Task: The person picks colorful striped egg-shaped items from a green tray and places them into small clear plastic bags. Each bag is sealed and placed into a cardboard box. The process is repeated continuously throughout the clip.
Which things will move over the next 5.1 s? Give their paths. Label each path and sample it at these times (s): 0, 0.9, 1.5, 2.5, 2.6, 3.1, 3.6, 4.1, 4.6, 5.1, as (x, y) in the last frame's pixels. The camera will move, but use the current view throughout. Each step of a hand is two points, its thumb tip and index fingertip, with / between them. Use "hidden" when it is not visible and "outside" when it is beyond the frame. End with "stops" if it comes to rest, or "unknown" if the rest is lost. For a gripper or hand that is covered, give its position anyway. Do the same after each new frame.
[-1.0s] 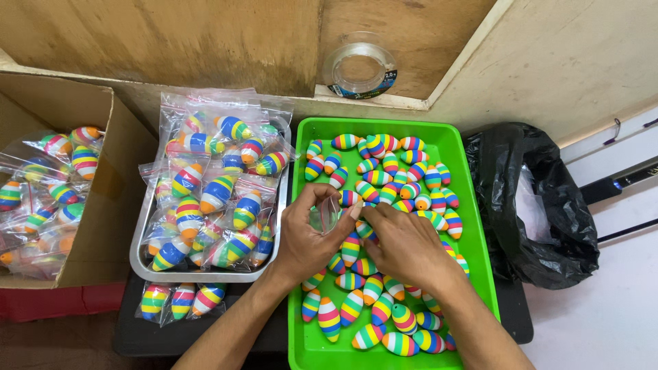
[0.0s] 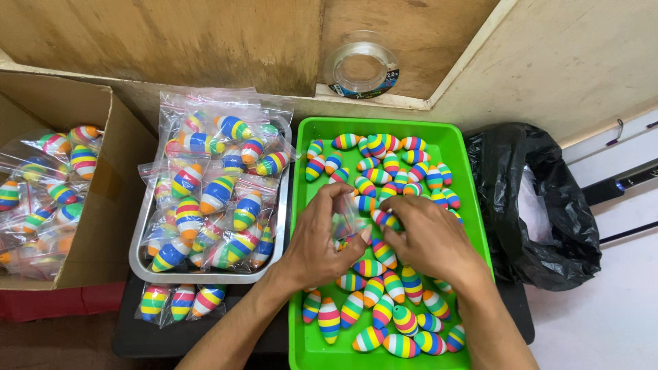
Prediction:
small clear plastic zip bag: (347, 219) (356, 224) (343, 229) (342, 241) (340, 242) (369, 214) (361, 216) (356, 216) (357, 219) (355, 224)
colorful striped egg-shaped float: (386, 219) (374, 213) (345, 223) hidden hidden (361, 227) (356, 224) (351, 225) (353, 226) (349, 233)
left hand: (368, 234)/(349, 189) (372, 233)/(358, 204) (368, 231)/(351, 212) (370, 262)/(363, 209) (363, 254)/(364, 210) (373, 228)/(378, 208) (364, 214)/(363, 195) (353, 201)/(357, 196) (356, 206)/(361, 203) (350, 203)/(358, 206)
right hand: (387, 228)/(384, 209) (378, 220)/(374, 200) (355, 225)/(348, 215) (349, 265)/(340, 239) (350, 254)/(340, 245) (384, 201)/(376, 212) (381, 210)/(376, 192) (382, 208)/(377, 190) (372, 213)/(369, 212) (367, 212)/(364, 216)

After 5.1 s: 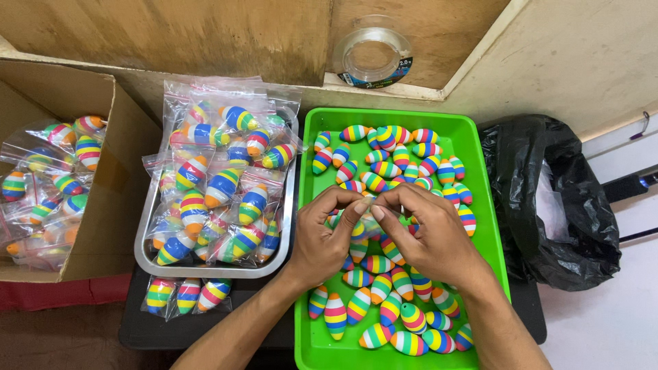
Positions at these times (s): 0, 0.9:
left hand: (360, 199)/(369, 202) (359, 203)/(362, 191)

